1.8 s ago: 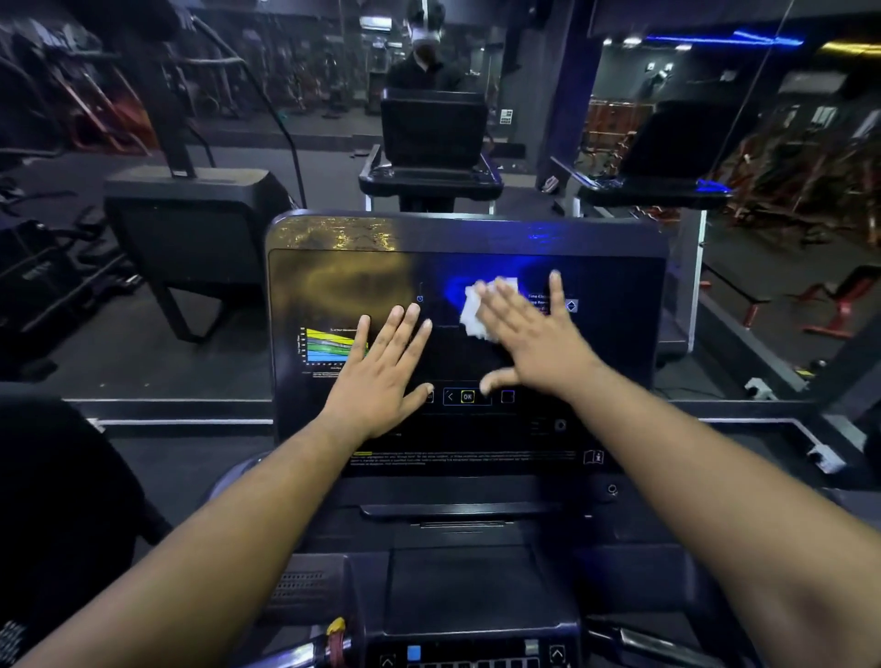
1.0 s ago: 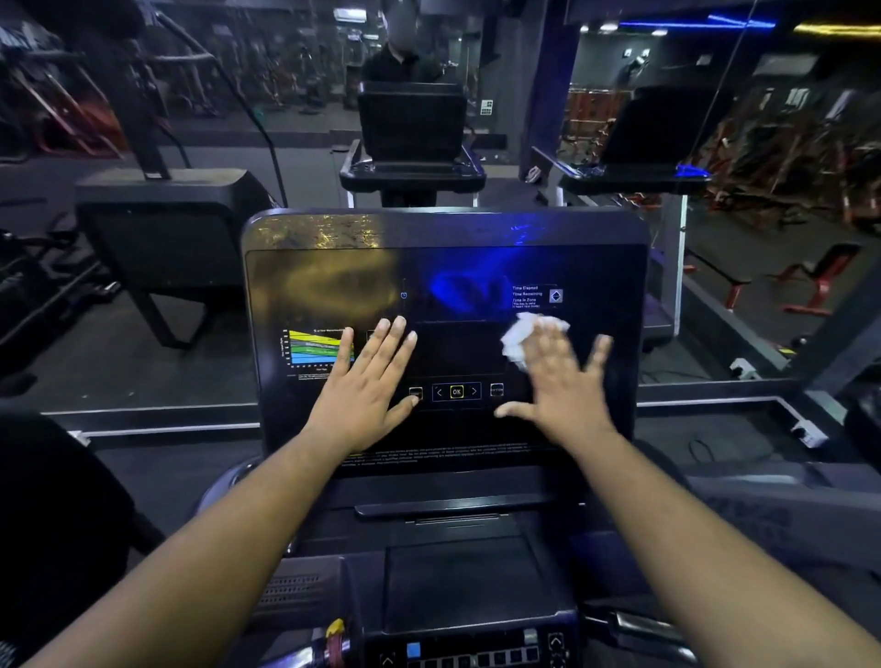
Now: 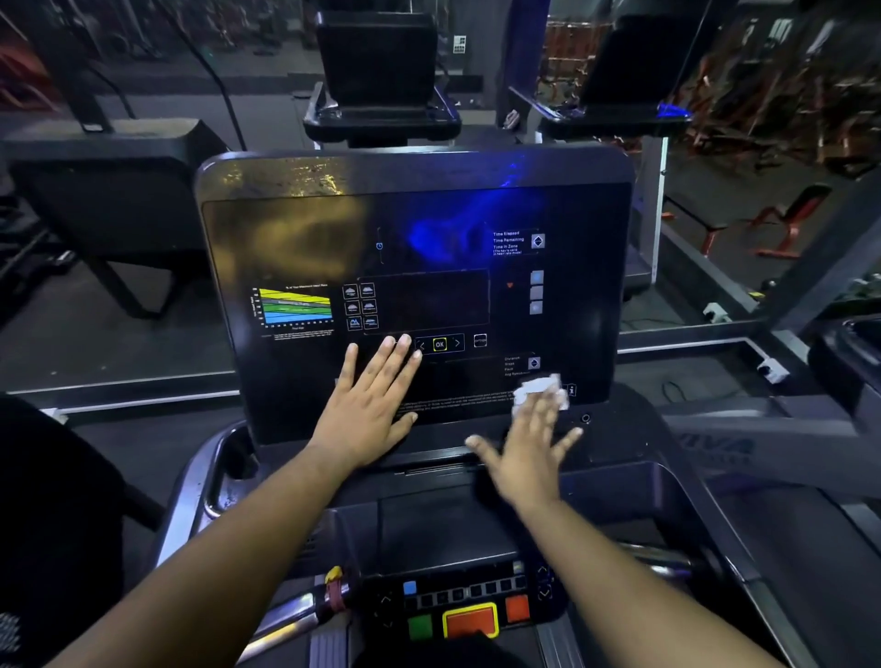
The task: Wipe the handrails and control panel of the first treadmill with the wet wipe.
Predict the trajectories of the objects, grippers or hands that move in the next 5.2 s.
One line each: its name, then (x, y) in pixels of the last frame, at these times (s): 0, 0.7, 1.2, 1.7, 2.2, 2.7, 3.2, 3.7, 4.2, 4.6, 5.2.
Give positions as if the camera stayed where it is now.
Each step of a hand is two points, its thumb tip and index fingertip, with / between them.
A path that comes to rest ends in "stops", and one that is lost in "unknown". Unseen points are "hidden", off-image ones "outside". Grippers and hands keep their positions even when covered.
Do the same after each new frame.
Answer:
white wet wipe: (538, 394) (578, 414) (569, 420) (525, 495) (393, 564) (354, 552) (411, 517) (450, 552) (428, 616) (469, 599) (523, 601)
left hand: (410, 412)/(408, 350) (444, 447)/(440, 385) (473, 489)/(457, 424) (424, 571)/(397, 501) (363, 609)/(345, 524) (362, 608)/(328, 524) (362, 610)/(344, 527) (366, 608)/(345, 525) (359, 605)/(347, 529) stops
right hand: (467, 435)/(536, 390) (556, 464)/(576, 413) (587, 445)/(569, 428) (485, 542)/(511, 488) (347, 647)/(404, 546) (315, 666)/(350, 544) (373, 564)/(403, 503) (384, 626)/(451, 530) outside/(426, 631) outside/(463, 601) outside/(516, 596)

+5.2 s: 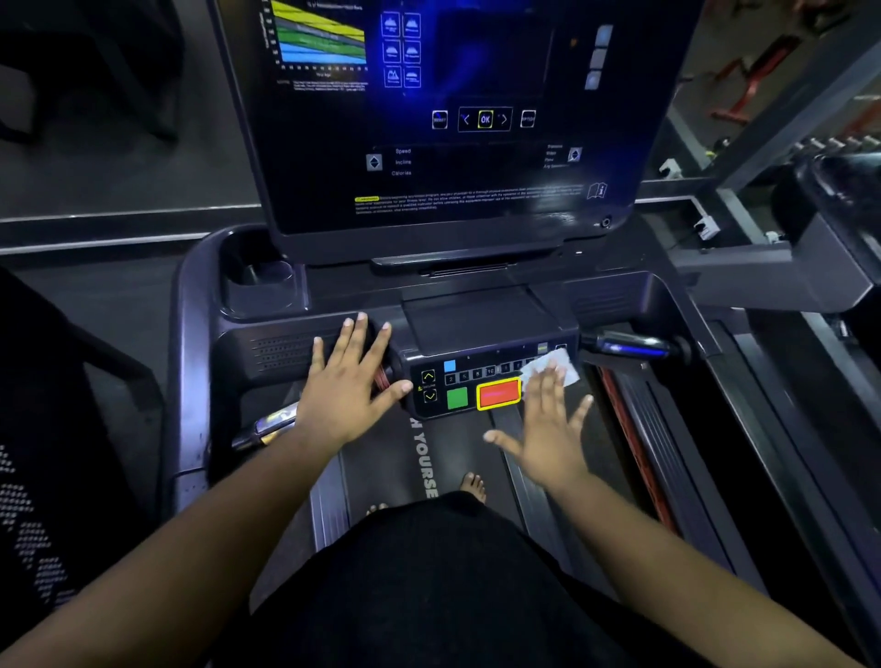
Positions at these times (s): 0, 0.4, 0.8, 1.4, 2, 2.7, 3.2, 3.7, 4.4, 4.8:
white wet wipe: (548, 370) (571, 326) (562, 317) (539, 294) (440, 308) (395, 315) (438, 344) (434, 372) (516, 358) (534, 374)
left hand: (405, 379)/(382, 323) (407, 378)/(384, 322) (408, 378)/(382, 322) (411, 378)/(380, 319) (414, 379)/(367, 317) (410, 382)/(355, 315) (404, 380)/(377, 321) (401, 384)/(387, 329) (438, 422)/(426, 345) (441, 419)/(423, 341)
right hand: (482, 435)/(537, 371) (507, 380)/(566, 323) (518, 365)/(547, 310) (504, 334)/(524, 294) (369, 325)/(428, 309) (376, 384)/(376, 313) (407, 431)/(428, 357) (410, 451)/(425, 380) (472, 432)/(500, 367) (498, 447)/(521, 380)

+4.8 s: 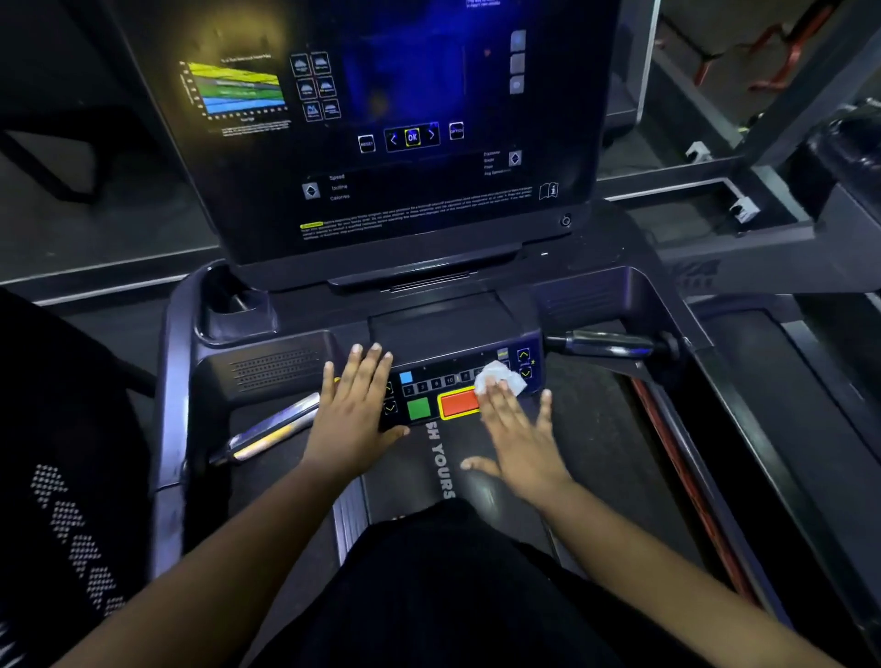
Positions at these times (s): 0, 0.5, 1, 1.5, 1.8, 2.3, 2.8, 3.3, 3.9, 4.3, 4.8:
white wet wipe: (498, 381) (529, 334) (524, 320) (533, 328) (476, 375) (532, 383) (482, 356) (418, 395) (476, 416) (646, 608) outside
left hand: (405, 431)/(381, 355) (406, 429)/(379, 356) (407, 424)/(378, 346) (406, 428)/(378, 346) (401, 431)/(379, 347) (387, 437)/(380, 348) (382, 449)/(378, 348) (386, 444)/(377, 353) (417, 437)/(397, 357) (632, 603)/(636, 575) outside
right hand: (461, 457)/(487, 388) (483, 404)/(513, 333) (484, 376)/(497, 319) (474, 387)/(514, 328) (426, 449)/(469, 374) (454, 394)/(525, 370) (417, 424)/(468, 356) (441, 447)/(413, 403) (484, 442)/(464, 411) (660, 612)/(675, 594) outside

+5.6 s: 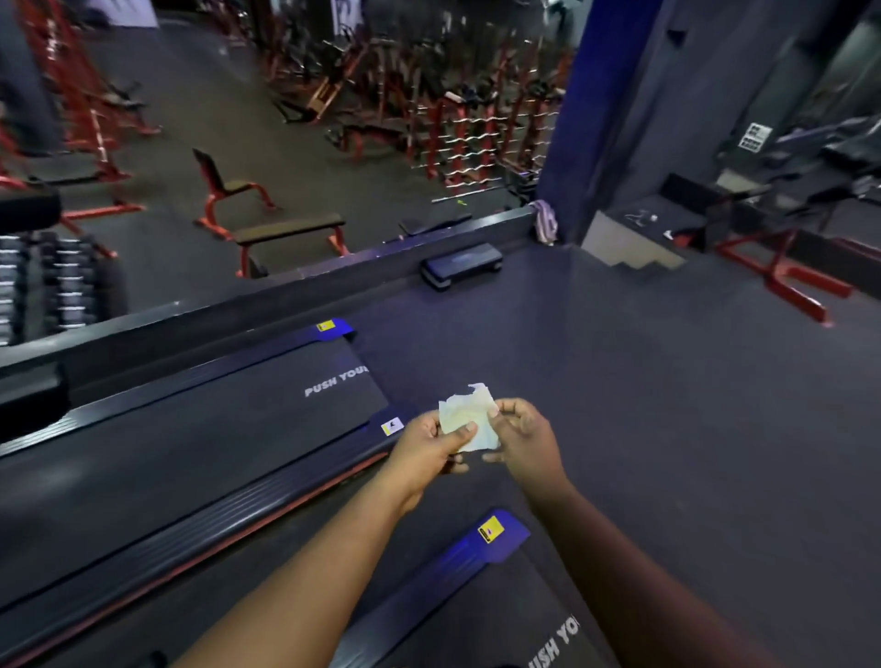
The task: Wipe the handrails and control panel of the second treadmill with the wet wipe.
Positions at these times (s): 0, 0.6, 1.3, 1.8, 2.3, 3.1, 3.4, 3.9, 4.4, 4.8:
white wet wipe: (469, 417) (524, 330) (484, 231) (365, 247) (291, 234) (143, 320) (52, 343) (1, 350) outside outside
left hand: (474, 425)/(476, 423) (522, 323)/(523, 330) (478, 232)/(476, 239) (357, 248)/(360, 253) (280, 236)/(281, 240) (133, 328)/(133, 335) (23, 384)/(18, 390) outside outside outside
right hand: (493, 413)/(489, 414) (539, 331)/(534, 328) (499, 224)/(494, 231) (373, 243)/(371, 247) (299, 230)/(297, 234) (143, 309)/(138, 315) (53, 332)/(60, 333) (4, 342)/outside outside outside/(2, 381)

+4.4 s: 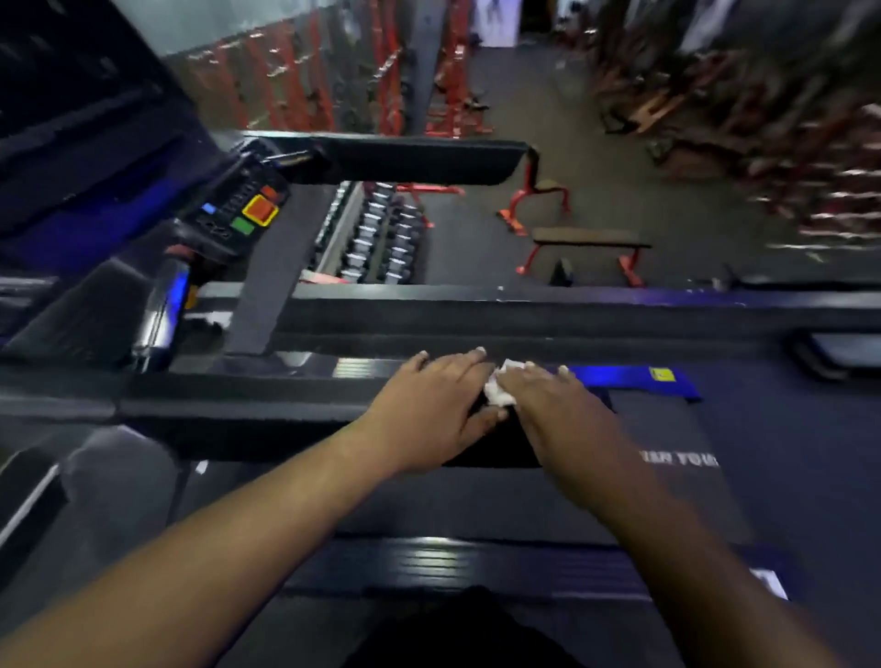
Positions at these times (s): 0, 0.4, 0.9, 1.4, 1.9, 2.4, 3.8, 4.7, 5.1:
white wet wipe: (505, 384) (534, 390) (488, 397) (385, 401) (379, 417) (476, 455) (530, 405) (301, 389) (217, 390)
left hand: (503, 405)/(491, 360) (419, 427)/(447, 365) (406, 429)/(448, 363) (316, 448)/(361, 381) (320, 449)/(367, 381) (319, 452)/(365, 379) (314, 451)/(364, 379) (179, 448)/(222, 365) (159, 445)/(189, 346)
right hand: (516, 405)/(490, 379) (454, 446)/(523, 383) (396, 446)/(480, 376) (292, 427)/(406, 378) (282, 442)/(407, 400) (434, 417)/(506, 449) (451, 407)/(541, 382) (218, 428)/(336, 367) (122, 442)/(246, 370)

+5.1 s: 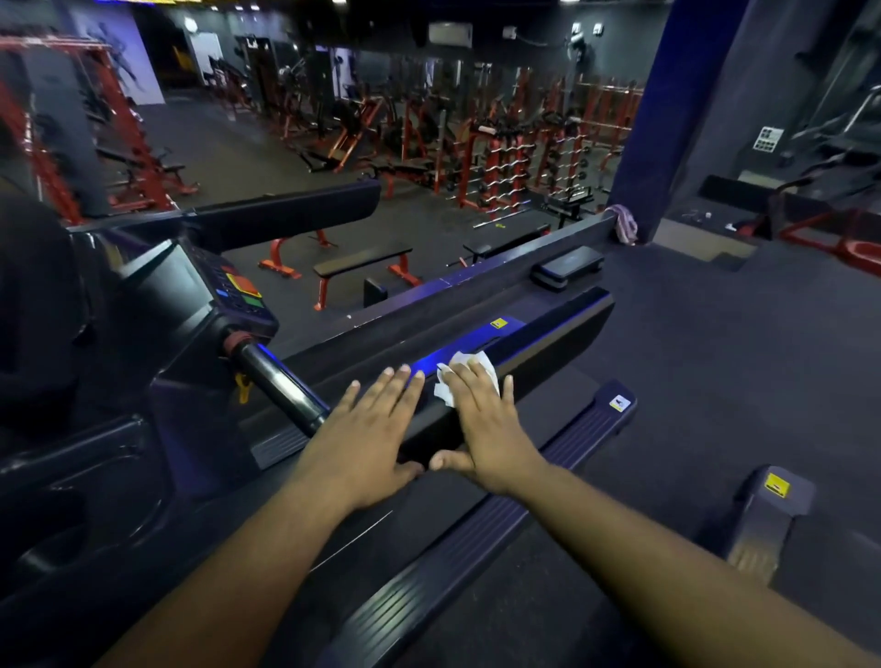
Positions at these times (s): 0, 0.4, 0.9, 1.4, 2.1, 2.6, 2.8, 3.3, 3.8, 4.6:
white wet wipe: (465, 377) (511, 342) (500, 349) (466, 377) (428, 448) (437, 426) (495, 407) (476, 365) (523, 348) (506, 381)
left hand: (427, 458)/(418, 364) (426, 470)/(421, 368) (403, 492)/(395, 364) (373, 506)/(361, 382) (370, 501)/(387, 394) (377, 505)/(389, 396) (377, 502)/(389, 396) (386, 496)/(385, 393) (410, 470)/(411, 379) (408, 468)/(409, 377)
right hand: (427, 458)/(444, 369) (466, 393)/(489, 338) (456, 395)/(482, 341) (416, 426)/(455, 361) (369, 466)/(438, 427) (374, 473)/(442, 411) (443, 426)/(502, 393) (434, 422)/(458, 358) (476, 398)/(511, 338) (481, 386)/(517, 374)

